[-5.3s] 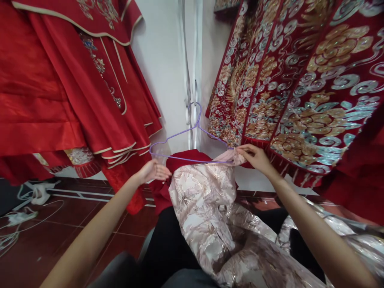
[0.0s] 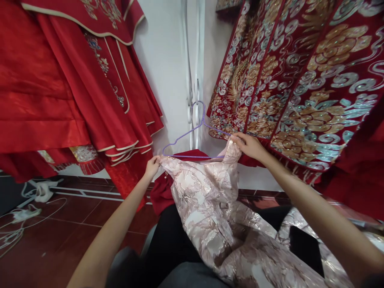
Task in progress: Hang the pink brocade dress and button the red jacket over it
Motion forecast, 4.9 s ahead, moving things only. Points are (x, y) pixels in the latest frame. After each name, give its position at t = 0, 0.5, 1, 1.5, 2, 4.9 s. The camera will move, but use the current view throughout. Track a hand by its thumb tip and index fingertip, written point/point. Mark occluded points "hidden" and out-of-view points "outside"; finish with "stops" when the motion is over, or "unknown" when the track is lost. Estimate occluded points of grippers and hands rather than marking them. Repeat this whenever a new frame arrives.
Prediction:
red jacket with flower buttons: (163, 190) (163, 190) (163, 190) (163, 190) (163, 190) (195, 150)
left hand: (161, 157)/(163, 158) (161, 156)/(162, 156) (160, 155)/(161, 155) (172, 138)/(174, 140) (176, 155)/(171, 154) (163, 140)/(162, 142)
right hand: (233, 139)/(230, 138) (232, 139)/(229, 138) (232, 139)/(230, 138) (234, 139)/(229, 138) (236, 153)/(230, 153) unknown

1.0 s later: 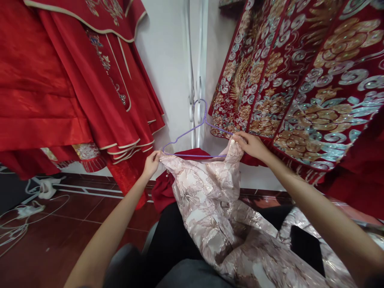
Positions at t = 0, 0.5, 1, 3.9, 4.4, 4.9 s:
red jacket with flower buttons: (164, 188) (164, 188) (164, 188) (196, 148) (200, 144) (203, 144)
purple wire hanger: (203, 137) (202, 136) (201, 121) stops
left hand: (161, 153)/(163, 154) (173, 137)/(175, 138) (177, 154)/(173, 152) (164, 138)/(164, 140) (162, 137)/(158, 136) (169, 143)/(164, 140)
right hand: (234, 138)/(231, 137) (236, 138)/(230, 136) (237, 151)/(232, 151) unknown

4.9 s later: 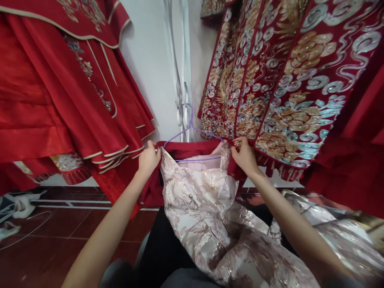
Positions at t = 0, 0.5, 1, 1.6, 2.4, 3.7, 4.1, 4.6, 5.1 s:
red jacket with flower buttons: (192, 150) (204, 152) (202, 153) (196, 158) (193, 162) (196, 161) (195, 160) (193, 168) (193, 173)
left hand: (159, 150)/(154, 147) (182, 168)/(183, 162) (166, 160)/(164, 155) (188, 163)/(185, 162) (188, 166)/(186, 163) (194, 165)/(195, 166) (196, 182)/(192, 166) (180, 215)/(180, 195) (170, 219)/(173, 207)
right hand: (232, 148)/(234, 142) (197, 170)/(198, 163) (198, 166)/(196, 162) (194, 162)/(191, 159) (194, 160)/(190, 157) (196, 162)/(195, 155) (201, 166)/(201, 158) (204, 188)/(204, 182) (214, 190)/(219, 186)

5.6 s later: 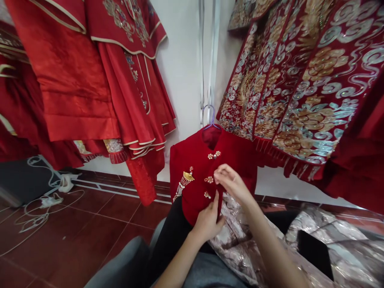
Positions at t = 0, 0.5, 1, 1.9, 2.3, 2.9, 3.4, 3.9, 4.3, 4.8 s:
left hand: (225, 219)/(218, 192) (195, 180)/(196, 183) (189, 172)/(189, 170) (190, 170)/(190, 166) (192, 169)/(191, 167) (193, 181)/(192, 174) (206, 195)/(203, 193) (205, 194)/(205, 192) (202, 193)/(199, 189) (200, 193)/(199, 190)
right hand: (215, 177)/(217, 173) (207, 181)/(210, 175) (207, 181)/(210, 178) (195, 168)/(196, 167) (195, 167)/(195, 166) (210, 173)/(205, 172) (222, 184)/(218, 180) (216, 182)/(216, 180) (203, 191)/(202, 189) (203, 189)/(202, 187)

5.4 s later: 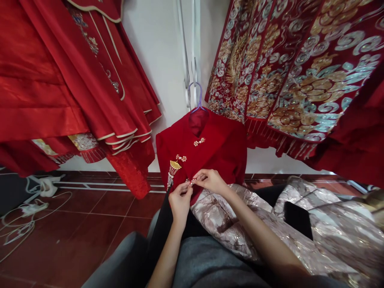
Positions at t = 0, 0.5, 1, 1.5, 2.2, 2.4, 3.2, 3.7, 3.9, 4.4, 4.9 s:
red jacket with flower buttons: (201, 156) (201, 155) (201, 156) (201, 156) (204, 154) (206, 154) (209, 150) (211, 149) (211, 149) (209, 146) (206, 117)
left hand: (191, 186)/(191, 183) (190, 185)/(187, 182) (192, 187)/(191, 185) (192, 182)/(191, 182) (182, 162)/(181, 160) (184, 162)/(182, 160) (192, 150)/(192, 149) (204, 142)/(202, 142) (204, 142)/(204, 143) (200, 144)/(201, 143) (170, 136)/(167, 139)
right hand: (193, 182)/(194, 180) (206, 167)/(204, 168) (200, 183)/(199, 181) (198, 186)/(200, 182) (209, 179)/(208, 179) (217, 173)/(216, 172) (226, 167)/(225, 167) (227, 166)/(226, 167) (225, 166)/(224, 167) (202, 141)/(206, 127) (222, 134)/(232, 119)

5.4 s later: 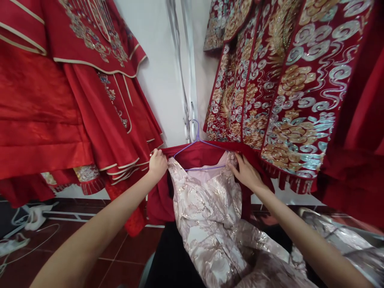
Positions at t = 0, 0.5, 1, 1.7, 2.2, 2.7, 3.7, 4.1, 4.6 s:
red jacket with flower buttons: (198, 157) (198, 154) (198, 160) (158, 197) stops
left hand: (167, 162)/(165, 160) (166, 163)/(163, 164) (160, 166)/(163, 169) (168, 159)/(170, 162) (163, 175)/(165, 175) (181, 160)/(184, 163) (184, 167)/(185, 168) (164, 171)/(165, 173) (159, 174)/(160, 173)
right hand: (231, 163)/(235, 152) (231, 154)/(236, 157) (239, 151)/(236, 160) (243, 154)/(242, 154) (255, 165)/(255, 166) (255, 174)/(253, 175) (225, 153)/(224, 152) stops

